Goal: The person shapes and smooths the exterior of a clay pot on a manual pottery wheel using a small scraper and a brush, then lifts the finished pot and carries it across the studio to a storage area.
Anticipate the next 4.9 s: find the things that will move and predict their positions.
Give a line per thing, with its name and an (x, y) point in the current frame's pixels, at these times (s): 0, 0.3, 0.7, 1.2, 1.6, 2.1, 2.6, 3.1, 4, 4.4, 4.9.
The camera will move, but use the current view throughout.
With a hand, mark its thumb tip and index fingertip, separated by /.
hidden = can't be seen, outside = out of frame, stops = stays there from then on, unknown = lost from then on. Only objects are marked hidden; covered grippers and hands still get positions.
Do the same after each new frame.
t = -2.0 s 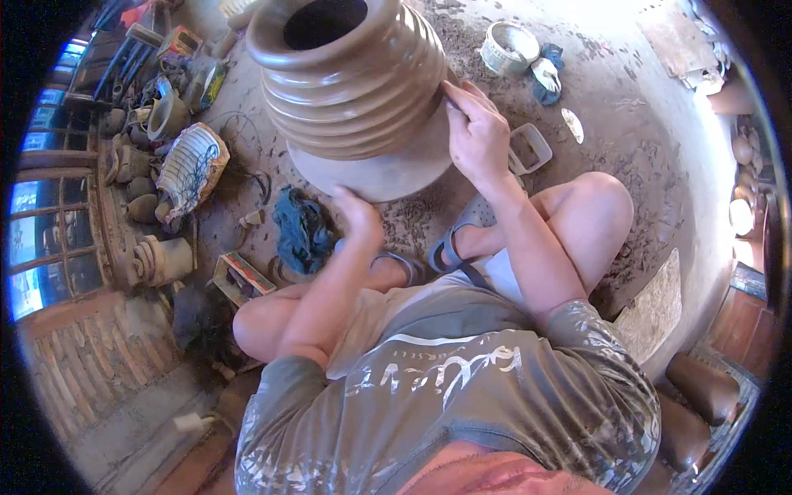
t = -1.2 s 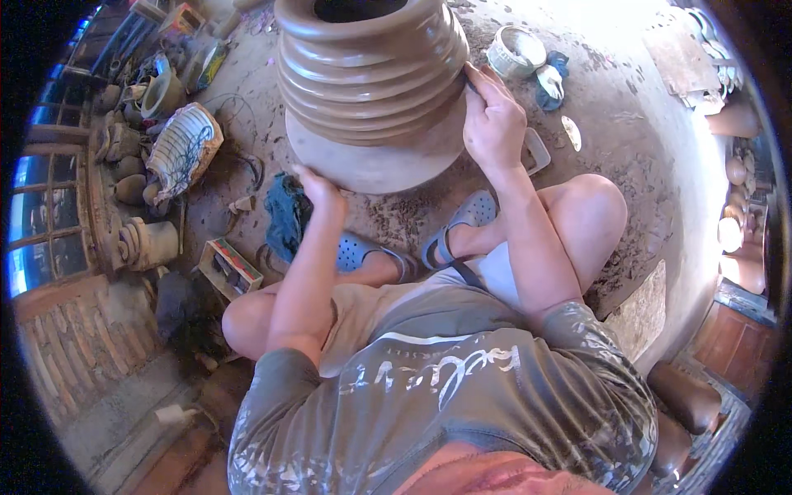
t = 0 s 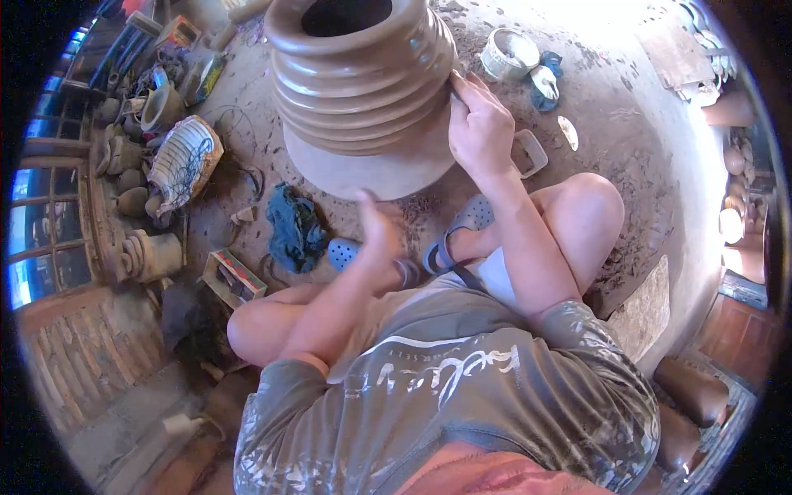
ribbed clay pot: (361, 72) (355, 73) (365, 73) (375, 77) (375, 82) (378, 75) (367, 77) (367, 75) (375, 71) stops
small dark smoothing scraper: (453, 84) (447, 83) (462, 86) (456, 67) (452, 70) (459, 68) (450, 64) (449, 83) (449, 54) (456, 60) (451, 55)
left hand: (361, 188)/(379, 187) (369, 190)/(378, 193) (359, 188)/(366, 186) (363, 196)/(383, 193) (349, 183)/(358, 184) (382, 190)/(392, 192) (376, 200)/(395, 196) (391, 196)/(402, 199) (373, 195)/(390, 195) (345, 185)/(350, 188) (383, 196)/(400, 198)
right hand: (463, 98)/(457, 76) (456, 95)/(449, 73) (474, 96)/(464, 75) (462, 74)/(451, 57) (460, 76)/(449, 57) (467, 75)/(458, 61) (455, 76)/(451, 57) (448, 102)/(452, 78) (461, 62)/(452, 47) stops

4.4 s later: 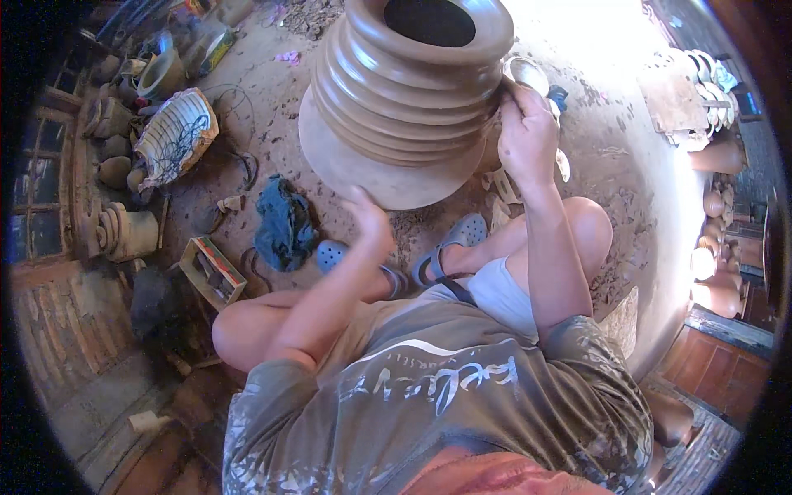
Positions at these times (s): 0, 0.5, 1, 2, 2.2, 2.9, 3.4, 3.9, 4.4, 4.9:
ribbed clay pot: (411, 78) (406, 80) (406, 84) (407, 84) (413, 79) (415, 75) (425, 79) (404, 81) (392, 91) (384, 86)
small dark smoothing scraper: (504, 89) (501, 84) (501, 91) (499, 94) (501, 98) (499, 77) (509, 82) (498, 76) (504, 79) (496, 72)
left hand: (353, 186)/(353, 190) (390, 203)/(402, 207) (393, 205)/(408, 214) (380, 198)/(401, 206) (337, 176)/(355, 171) (377, 198)/(393, 198) (353, 177)/(370, 179) (325, 168)/(350, 164) (321, 167)/(340, 162) (323, 171)/(332, 170)

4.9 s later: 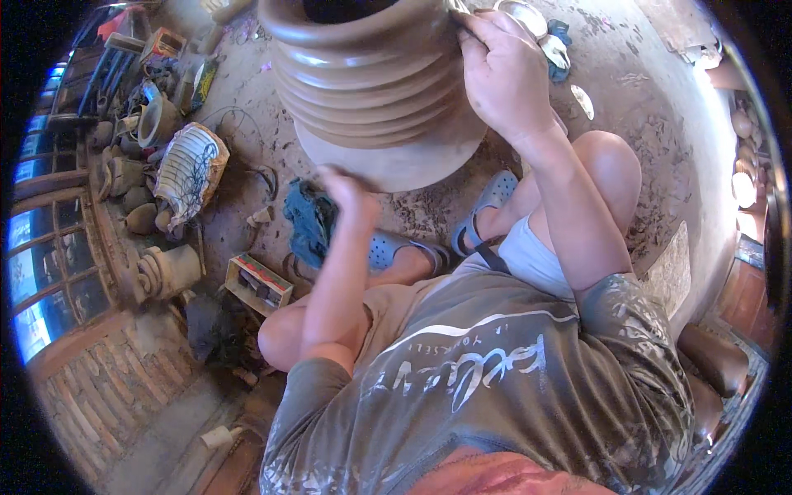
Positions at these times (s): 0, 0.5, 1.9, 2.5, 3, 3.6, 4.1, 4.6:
ribbed clay pot: (364, 68) (370, 64) (378, 59) (360, 61) (373, 55) (395, 38) stops
round pottery wheel: (391, 163) (388, 164) (390, 159) (384, 165) (391, 159) (395, 148) (405, 141) (410, 142)
small dark smoothing scraper: (455, 22) (462, 27) (453, 14) (443, 19) (449, 16) (475, 20) (478, 27) (479, 32)
left hand: (330, 170)/(341, 164) (345, 171)/(356, 170) (351, 174)/(366, 169) (416, 186)/(432, 186) (406, 183)/(427, 187) (365, 165)/(373, 168) (371, 165)/(381, 168) (377, 168)/(393, 166)
right hand: (463, 31)/(455, 15) (477, 40)/(468, 22) (464, 22)/(459, 7) (456, 31)/(445, 11) (462, 26)/(451, 9) (467, 19)/(458, 8) (478, 10)/outside (476, 17)/outside

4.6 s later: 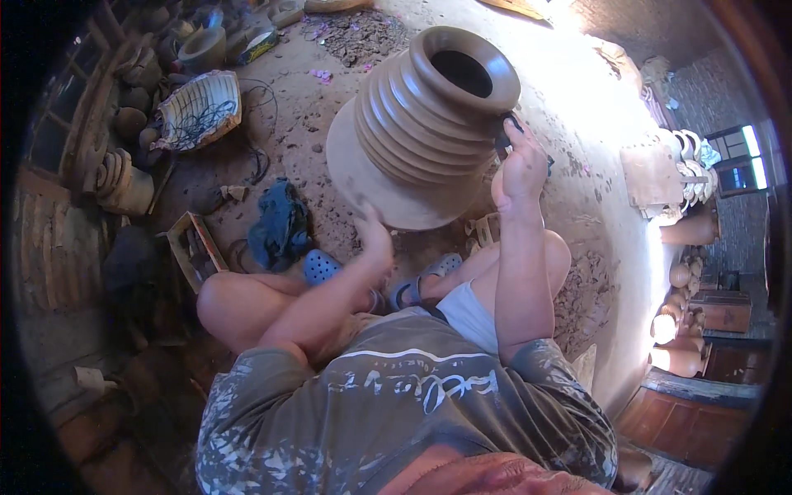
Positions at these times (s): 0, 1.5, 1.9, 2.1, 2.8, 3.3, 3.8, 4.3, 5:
ribbed clay pot: (434, 106) (424, 99) (418, 103) (418, 107) (411, 115) (409, 118) (397, 120) (398, 118) (396, 126)
round pottery wheel: (396, 193) (394, 188) (388, 191) (390, 196) (387, 205) (383, 206) (379, 210) (378, 211) (379, 217)
small dark smoothing scraper: (506, 132) (527, 66) (458, 58) (441, 60) (436, 75) (445, 82) (437, 80) (443, 77) (451, 94)
left hand: (363, 200)/(369, 207) (356, 194)/(331, 200) (340, 192)/(345, 201) (385, 220)/(401, 233) (358, 208)/(371, 214) (370, 213)/(376, 224) (354, 207)/(366, 217) (332, 196)/(337, 204) (344, 201)/(350, 210)
right hand: (511, 122)/(508, 108) (535, 59)/(523, 50) (465, 58)/(449, 45) (447, 67)/(433, 56) (441, 79)/(419, 68) (456, 91)/(428, 82) (451, 88)/(424, 82) (457, 83)/(430, 76) (464, 98)/(437, 91)

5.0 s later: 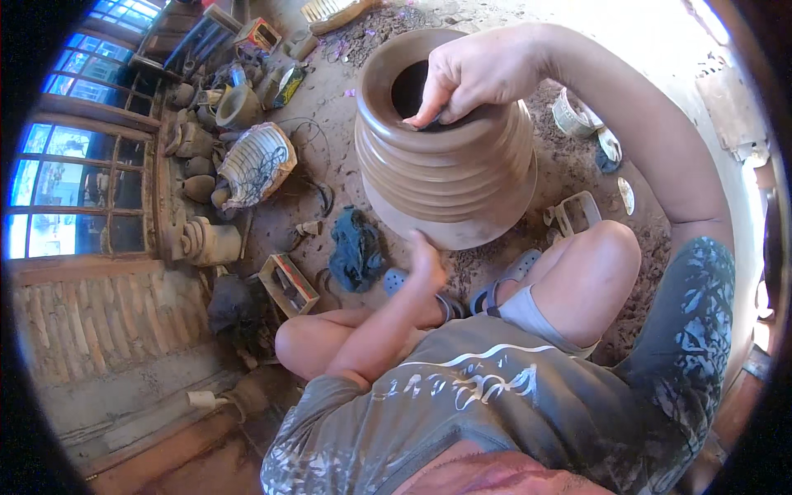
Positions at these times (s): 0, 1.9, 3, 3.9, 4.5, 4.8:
small dark smoothing scraper: (434, 123) (425, 113) (429, 93) hidden hidden hidden
left hand: (406, 223)/(420, 226) (361, 198)/(375, 198) (384, 207)/(368, 210) (421, 229)/(429, 231) (367, 185)/(366, 192) (377, 192)/(362, 200)
right hand: (448, 124)/(420, 124) (431, 108)/(414, 112) (441, 82)/(410, 88) (448, 107)/(410, 110) (455, 130)/(421, 130) (464, 111)/(428, 121)

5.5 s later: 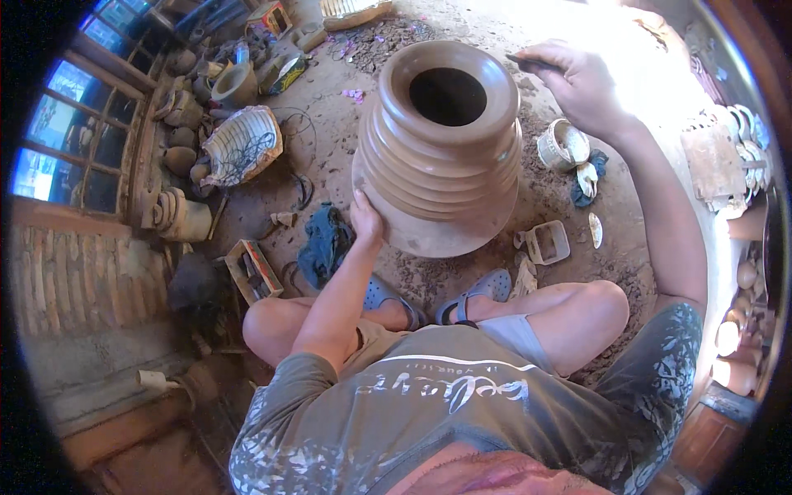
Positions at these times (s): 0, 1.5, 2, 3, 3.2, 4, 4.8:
ribbed clay pot: (442, 130) (440, 133) (429, 145) (433, 124) (457, 114) (475, 124) (458, 121)
round pottery wheel: (434, 233) (431, 228) (425, 237) (434, 225) (446, 216) (442, 214) (430, 210)
small dark smoothing scraper: (527, 62) hidden hidden (550, 161) (540, 197) (552, 182) (530, 189)
left hand: (358, 188)/(361, 192) (400, 238)/(415, 244) (365, 197)/(337, 188) (390, 235)/(372, 198) (384, 205)/(370, 186) (374, 175)/(366, 175) (395, 205)/(366, 199)
right hand: (535, 65)/(515, 53) (459, 132)/(427, 125) (468, 139)/(428, 136) (561, 174)/(554, 157) (537, 206)/(536, 196) (529, 182)/(540, 148) (509, 201)/(526, 160)

